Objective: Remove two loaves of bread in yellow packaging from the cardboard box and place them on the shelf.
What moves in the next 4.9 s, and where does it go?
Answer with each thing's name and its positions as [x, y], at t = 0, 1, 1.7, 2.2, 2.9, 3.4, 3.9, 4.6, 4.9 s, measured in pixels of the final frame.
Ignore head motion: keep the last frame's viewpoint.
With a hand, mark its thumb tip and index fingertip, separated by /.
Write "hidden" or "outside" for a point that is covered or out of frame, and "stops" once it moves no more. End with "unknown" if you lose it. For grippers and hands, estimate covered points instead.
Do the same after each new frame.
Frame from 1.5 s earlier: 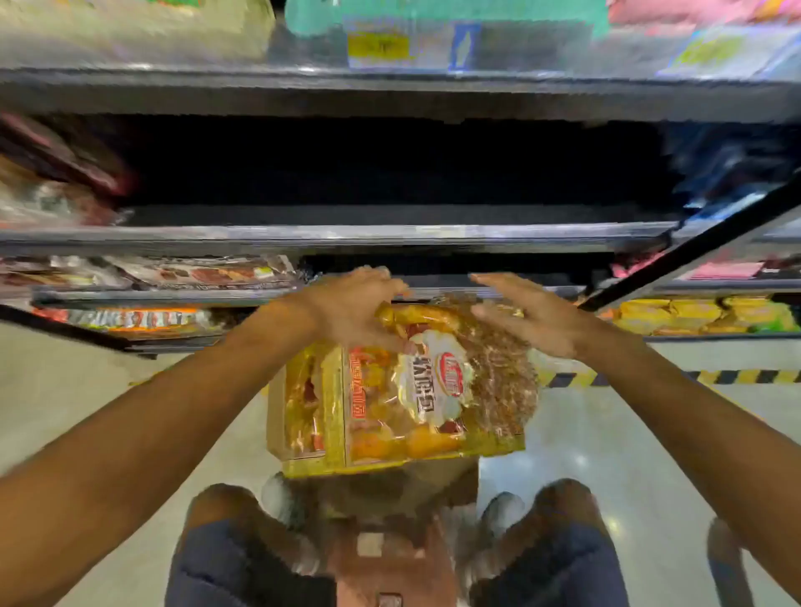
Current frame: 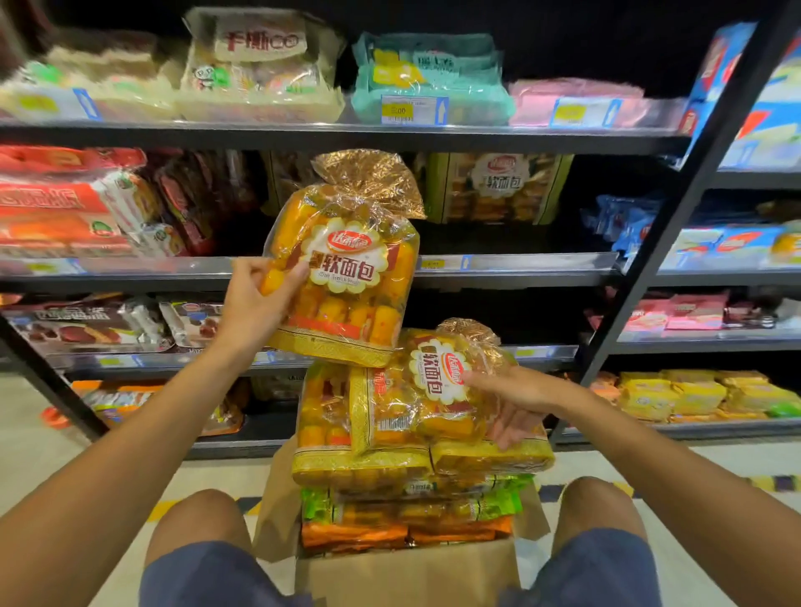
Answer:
yellow bread bag: [344, 269] [339, 292] [445, 252] [507, 306] [480, 322] [488, 328] [490, 330] [495, 325] [504, 319]
yellow bread bag: [428, 388] [442, 365] [571, 274] [611, 276] [542, 293] [530, 295] [531, 303] [537, 293] [537, 293]
left hand: [304, 262]/[279, 264] [328, 327]/[316, 295] [422, 294]/[401, 254] [476, 319]/[477, 281] [447, 329]/[456, 299] [453, 336]/[471, 305] [449, 331]/[470, 304] [458, 325]/[474, 299] [471, 326]/[482, 297]
right hand: [462, 379]/[485, 397] [433, 365]/[469, 338] [566, 300]/[588, 275] [595, 322]/[612, 300] [536, 325]/[535, 304] [517, 329]/[534, 315] [526, 317]/[534, 324] [528, 338]/[541, 317] [530, 353]/[533, 328]

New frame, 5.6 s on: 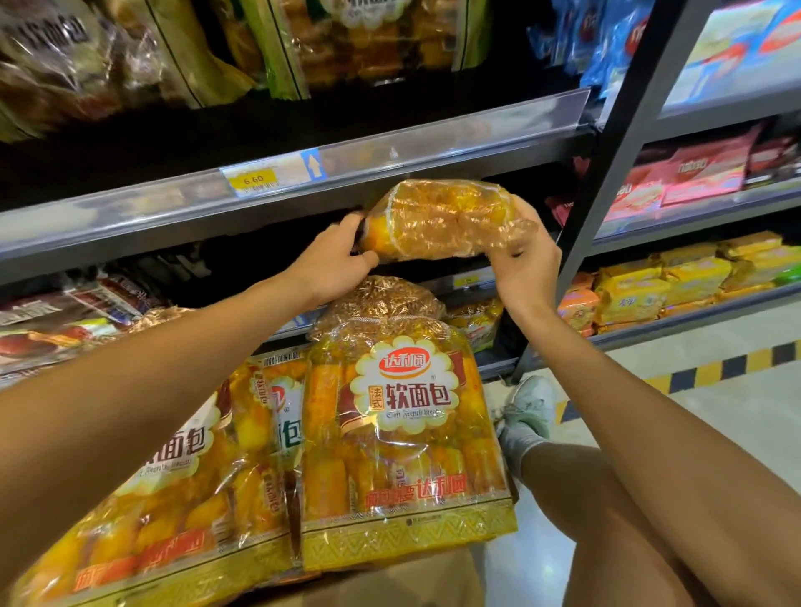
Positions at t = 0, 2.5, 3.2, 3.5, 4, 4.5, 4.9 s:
yellow bread bag: [441, 223] [417, 219] [404, 223] stops
yellow bread bag: [169, 482] [169, 482] [169, 482] [169, 482] [176, 466] [175, 471] [166, 456]
yellow bread bag: [403, 426] [403, 426] [403, 426] [403, 426] [387, 424] [365, 440] [362, 417]
left hand: [378, 253]/[373, 220] [385, 274]/[367, 266] [293, 290]/[300, 260] [205, 376]/[207, 304] [131, 473]/[98, 398] [123, 473]/[79, 381] [110, 459]/[138, 423]
right hand: [486, 232]/[497, 203] [439, 258]/[444, 251] [421, 288]/[423, 262] [398, 352]/[404, 310] [366, 419]/[458, 326] [358, 391]/[392, 333] [368, 380]/[381, 361]

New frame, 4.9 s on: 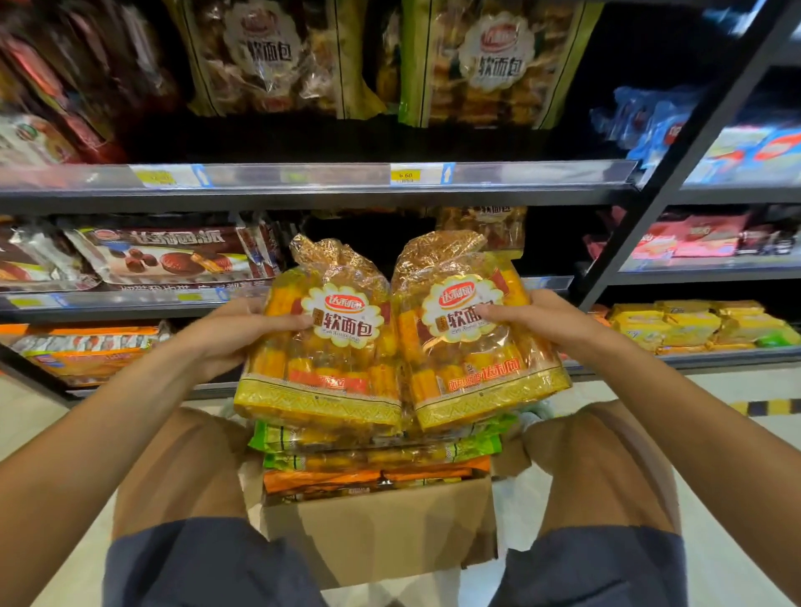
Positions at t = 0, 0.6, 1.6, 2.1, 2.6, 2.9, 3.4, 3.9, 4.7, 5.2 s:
yellow bread bag: [328, 340] [338, 328] [449, 243] [455, 274] [466, 264] [465, 260] [473, 270] [522, 263] [526, 235] [517, 239]
yellow bread bag: [473, 332] [479, 324] [564, 226] [496, 237] [501, 232] [499, 231] [496, 230] [524, 215] hidden hidden
left hand: [314, 325]/[316, 314] [323, 313]/[327, 297] [400, 268]/[424, 216] [417, 285]/[431, 251] [428, 277]/[438, 240] [424, 271]/[433, 238] [435, 272]/[437, 247] [483, 269]/[493, 223] [488, 242]/[467, 242] [492, 263]/[485, 229]
right hand: [478, 311]/[478, 308] [493, 307]/[491, 303] [563, 256]/[603, 237] [522, 261]/[533, 227] [520, 233]/[537, 243] [525, 247]/[525, 243] [490, 278]/[486, 251] [548, 296]/[561, 277] [544, 248]/[591, 219] [521, 240]/[535, 223]

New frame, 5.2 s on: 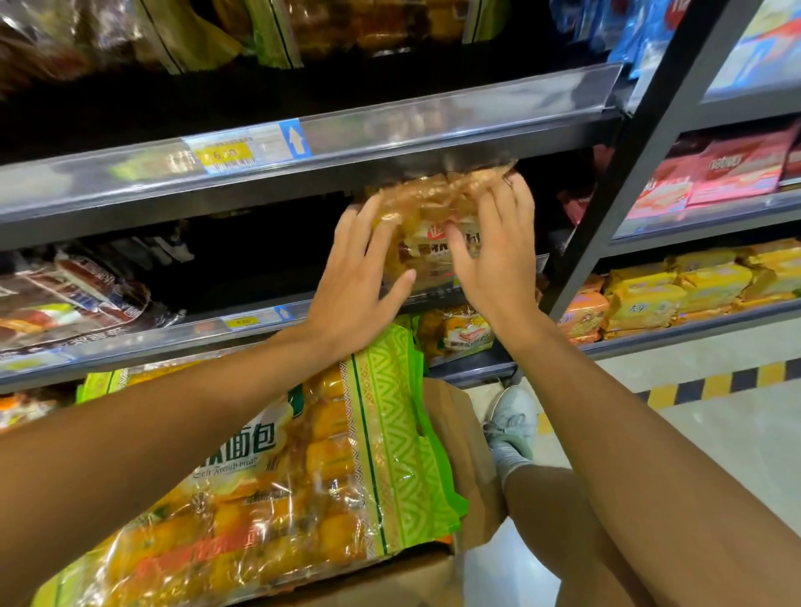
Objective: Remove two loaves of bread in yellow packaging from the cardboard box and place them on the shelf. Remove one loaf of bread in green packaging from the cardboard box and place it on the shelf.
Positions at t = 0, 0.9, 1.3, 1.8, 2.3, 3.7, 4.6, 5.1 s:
green bread pack: [250, 469] [250, 469] [250, 469] [250, 469] [250, 469] [137, 398] [212, 253] [230, 239]
left hand: [411, 268]/[394, 216] [404, 261]/[410, 219] [401, 274]/[428, 249] [379, 282]/[393, 261] [144, 387]/[154, 330] [3, 445]/outside [132, 305]/[73, 274] [186, 251]/[165, 247]
right hand: [453, 224]/[473, 194] [476, 254]/[479, 223] [457, 283]/[449, 239] [449, 279]/[450, 243] [368, 371]/[389, 314] [288, 333]/[309, 304] [314, 265]/[341, 233] [308, 212]/[332, 214]

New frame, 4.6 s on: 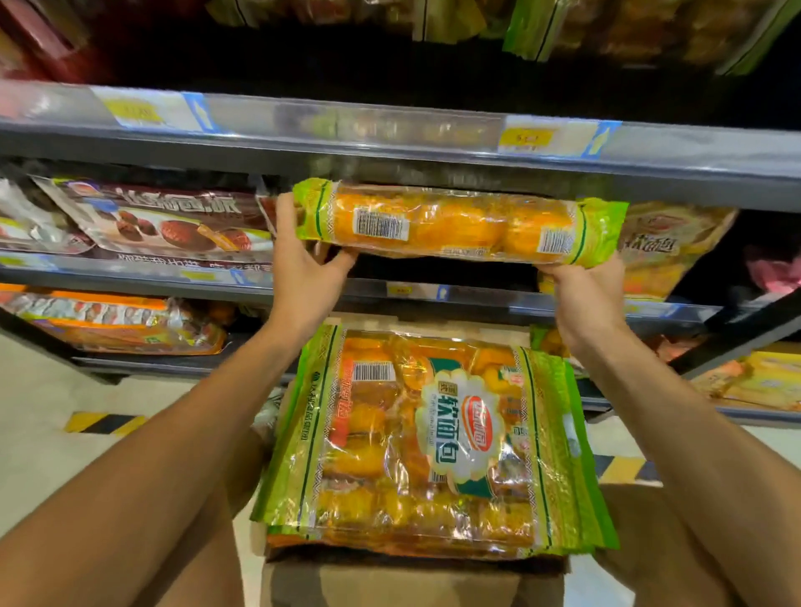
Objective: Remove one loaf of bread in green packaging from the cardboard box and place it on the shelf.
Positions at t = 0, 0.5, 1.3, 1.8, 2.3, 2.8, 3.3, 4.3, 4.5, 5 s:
green bread pack: [453, 225] [429, 211] [434, 197] [433, 189] [434, 192] [435, 203] stops
green bread pack: [432, 438] [432, 438] [432, 438] [432, 438] [432, 438] [432, 438] [429, 422] [428, 413] [429, 408] [440, 311]
left hand: [359, 253]/[323, 212] [388, 213]/[360, 203] [393, 251]/[383, 228] [406, 224]/[389, 219] [392, 228]/[390, 212] [359, 316]/[360, 282] [341, 393]/[307, 338] [352, 380]/[327, 376] [347, 376]/[327, 367] [328, 330]/[319, 266]
right hand: [528, 260]/[552, 235] [505, 204]/[516, 210] [477, 255]/[485, 237] [460, 228]/[469, 207] [457, 236]/[470, 228] [485, 329]/[489, 281] [528, 410]/[554, 360] [509, 404]/[526, 396] [519, 407]/[531, 376] [536, 347]/[589, 299]

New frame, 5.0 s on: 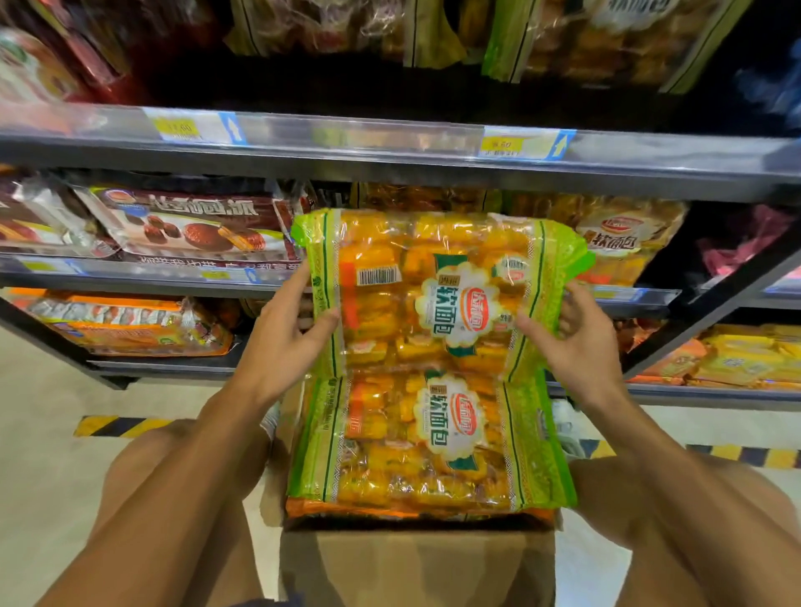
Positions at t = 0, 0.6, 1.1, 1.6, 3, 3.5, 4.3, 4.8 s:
green bread pack: [436, 294] [440, 221] [433, 216] [432, 214] [427, 209] [429, 216] stops
green bread pack: [428, 441] [428, 441] [428, 441] [428, 441] [428, 441] [428, 441] [426, 426] [422, 385]
left hand: [341, 307]/[333, 253] [339, 275]/[330, 218] [375, 225]/[360, 206] [393, 268]/[387, 250] [390, 254]/[382, 235] [376, 307]/[372, 275] [363, 394]/[351, 398] [346, 353]/[317, 356]
right hand: [518, 319]/[561, 279] [512, 268]/[533, 244] [491, 213]/[512, 220] [477, 261]/[471, 250] [462, 241]/[476, 237] [490, 308]/[494, 277] [503, 401]/[507, 407] [495, 366]/[528, 378]

